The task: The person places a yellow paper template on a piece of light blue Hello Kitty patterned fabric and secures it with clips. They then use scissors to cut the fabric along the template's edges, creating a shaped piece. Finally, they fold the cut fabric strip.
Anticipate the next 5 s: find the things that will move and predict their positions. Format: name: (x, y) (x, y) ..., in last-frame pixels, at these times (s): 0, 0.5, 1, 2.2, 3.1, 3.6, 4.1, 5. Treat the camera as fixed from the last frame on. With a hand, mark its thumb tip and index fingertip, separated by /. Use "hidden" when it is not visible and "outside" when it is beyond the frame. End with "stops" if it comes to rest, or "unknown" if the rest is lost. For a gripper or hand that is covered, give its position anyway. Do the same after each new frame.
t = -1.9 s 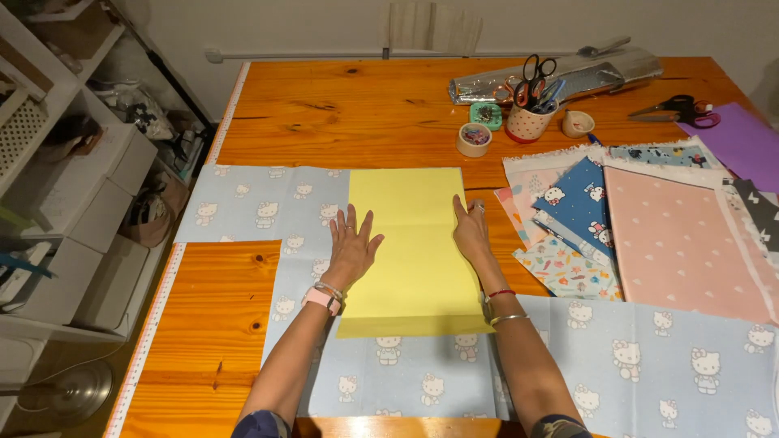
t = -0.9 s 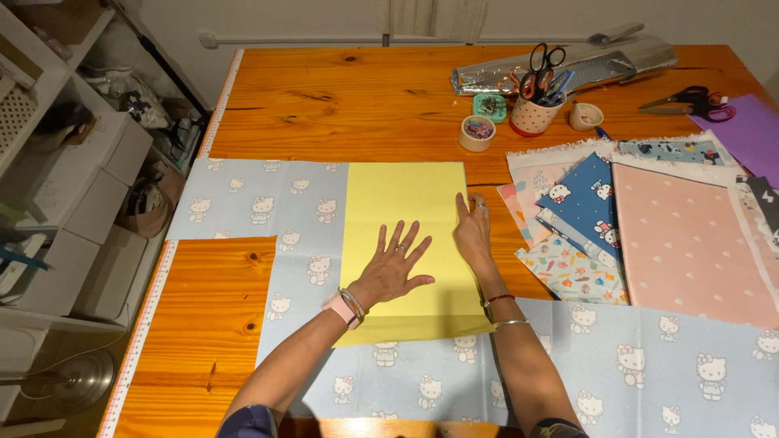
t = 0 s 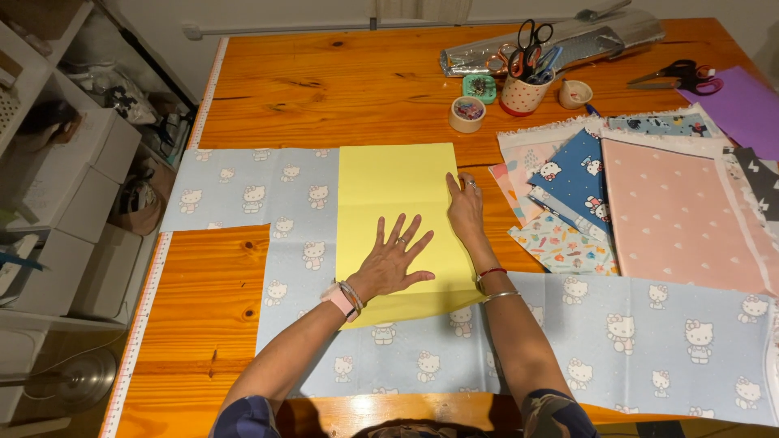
left hand: (437, 277)/(434, 232) (437, 288)/(439, 237) (433, 293)/(438, 242) (427, 295)/(433, 244) (426, 293)/(431, 243) (425, 292)/(431, 241) (426, 288)/(430, 242) (421, 300)/(426, 230)
right hand: (459, 198)/(448, 173) (454, 277)/(450, 249) (487, 296)/(471, 277) (480, 315)/(463, 305) (477, 317)/(461, 304) (478, 315)/(461, 303) (418, 281)/(416, 254) (477, 117)/(479, 114)

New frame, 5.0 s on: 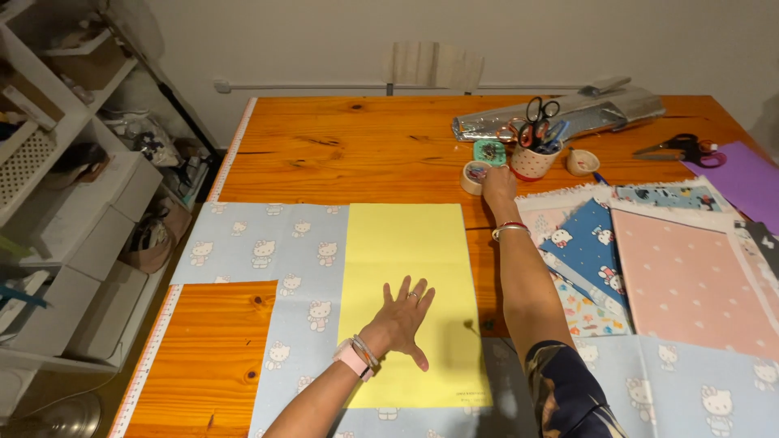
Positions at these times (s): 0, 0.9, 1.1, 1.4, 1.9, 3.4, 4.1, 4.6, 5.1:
left hand: (427, 372)/(433, 295) (420, 328)/(420, 269) (376, 257)/(355, 231) (358, 236)/(349, 238) (360, 240)/(348, 237) (393, 223)/(391, 209) (477, 329)/(470, 293) (493, 433)/(491, 365) (448, 410)/(488, 384)
right hand: (485, 179)/(487, 177) (390, 218)/(389, 209) (394, 216)/(394, 207) (393, 215)/(386, 206) (399, 218)/(392, 208) (400, 202)/(399, 197) (495, 180)/(491, 177) (497, 183)/(488, 178) (496, 291)/(504, 282)

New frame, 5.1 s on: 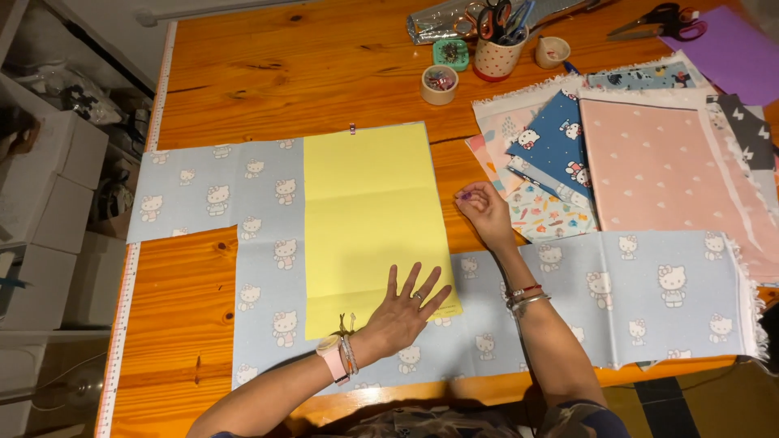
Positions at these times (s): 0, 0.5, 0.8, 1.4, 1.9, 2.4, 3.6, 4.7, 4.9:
small purple sewing clip: (465, 196) (458, 224) (461, 234) (457, 228) (448, 240) (433, 218) stops
black and red fabric scissors: (492, 24) (492, 24) (492, 24) (492, 24) (492, 24) (492, 24) hidden (490, 23) outside
left hand: (418, 317)/(451, 288) (446, 328)/(451, 287) (446, 329)/(452, 289) (438, 318)/(450, 291) (438, 316)/(446, 288) (417, 293)/(429, 265) (402, 263)/(421, 239) (407, 264)/(422, 240) (411, 269)/(423, 241)
right hand: (457, 201)/(464, 191) (455, 235)/(454, 226) (465, 236)/(455, 234) (457, 227)/(455, 226) (442, 240)/(452, 220) (392, 180)/(390, 154) (468, 29)/outside (493, 5)/outside outside

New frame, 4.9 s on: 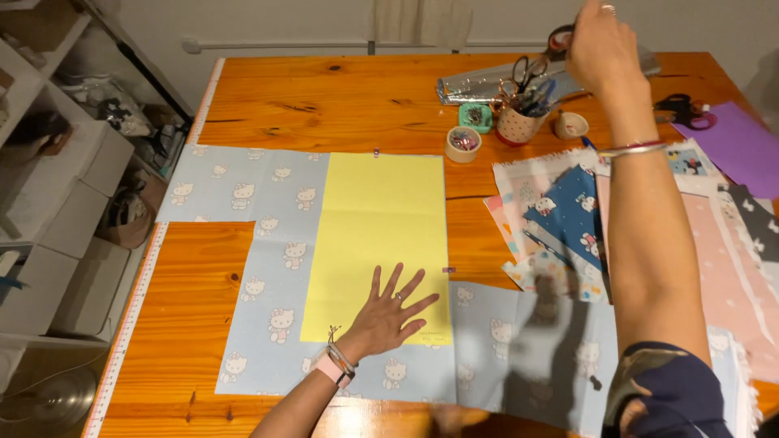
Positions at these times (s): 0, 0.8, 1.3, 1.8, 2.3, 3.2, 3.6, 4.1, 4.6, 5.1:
black and red fabric scissors: (560, 44) outside outside outside outside (453, 431) (453, 403) (451, 386) (454, 419) (471, 401)
left hand: (425, 323)/(438, 295) (439, 331)/(444, 293) (433, 321)/(447, 294) (431, 319)/(446, 294) (432, 318)/(446, 297) (430, 317)/(446, 295) (429, 316)/(443, 294) (428, 315)/(438, 289) (428, 315)/(437, 288) (428, 322)/(433, 297)
right hand: (583, 42)/(589, 20) outside outside outside outside (433, 427)/outside (434, 394)/(433, 427) (433, 377)/(431, 414) (443, 412)/(446, 437) (472, 397)/(458, 384)

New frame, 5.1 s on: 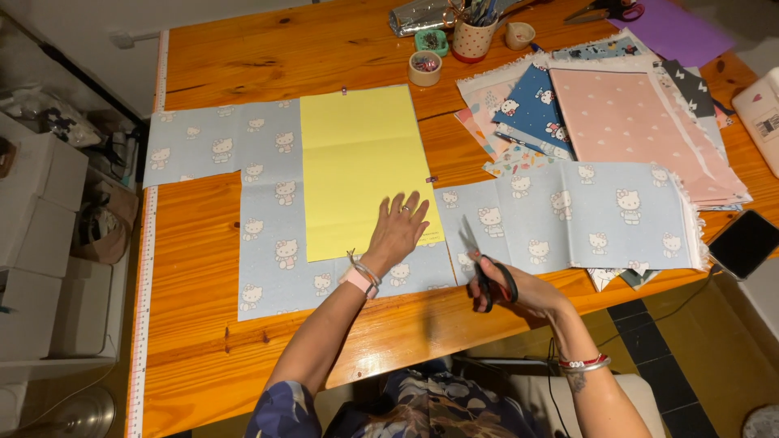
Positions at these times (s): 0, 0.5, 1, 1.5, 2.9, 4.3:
black and red fabric scissors: (480, 262) (474, 274) (451, 253) (444, 244) (445, 239) (445, 223)
left hand: (428, 222)/(427, 203) (435, 295)/(435, 239) (428, 256)/(430, 232) (426, 256)/(430, 230) stops
right hand: (480, 256)/(465, 262) (473, 264)/(457, 290) (444, 249)/(440, 280) (435, 239)/(434, 264) (433, 237)/(435, 261) (429, 220)/(433, 240)

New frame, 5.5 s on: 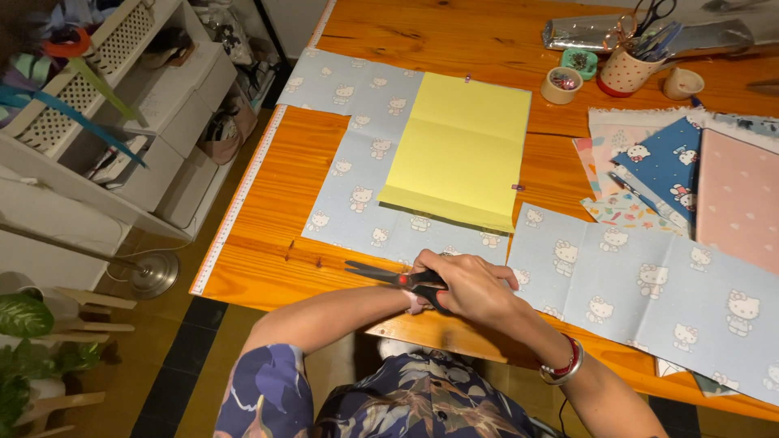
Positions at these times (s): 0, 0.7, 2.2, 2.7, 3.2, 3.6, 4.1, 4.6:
black and red fabric scissors: (408, 281) (582, 258) (543, 250) (533, 245) (532, 246) (524, 246) (515, 241) (518, 243)
left hand: (482, 303)/(497, 275) (471, 291)/(488, 246) (473, 272)/(482, 256) (500, 278)/(488, 256) (455, 208)/(467, 194) stops
right hand: (436, 289)/(425, 273) (581, 268)/(594, 280) (551, 261)/(561, 267) (534, 254)/(545, 264) (539, 257)/(547, 262) (529, 258)/(537, 264) (514, 253)/(526, 263) (518, 259)/(531, 264)

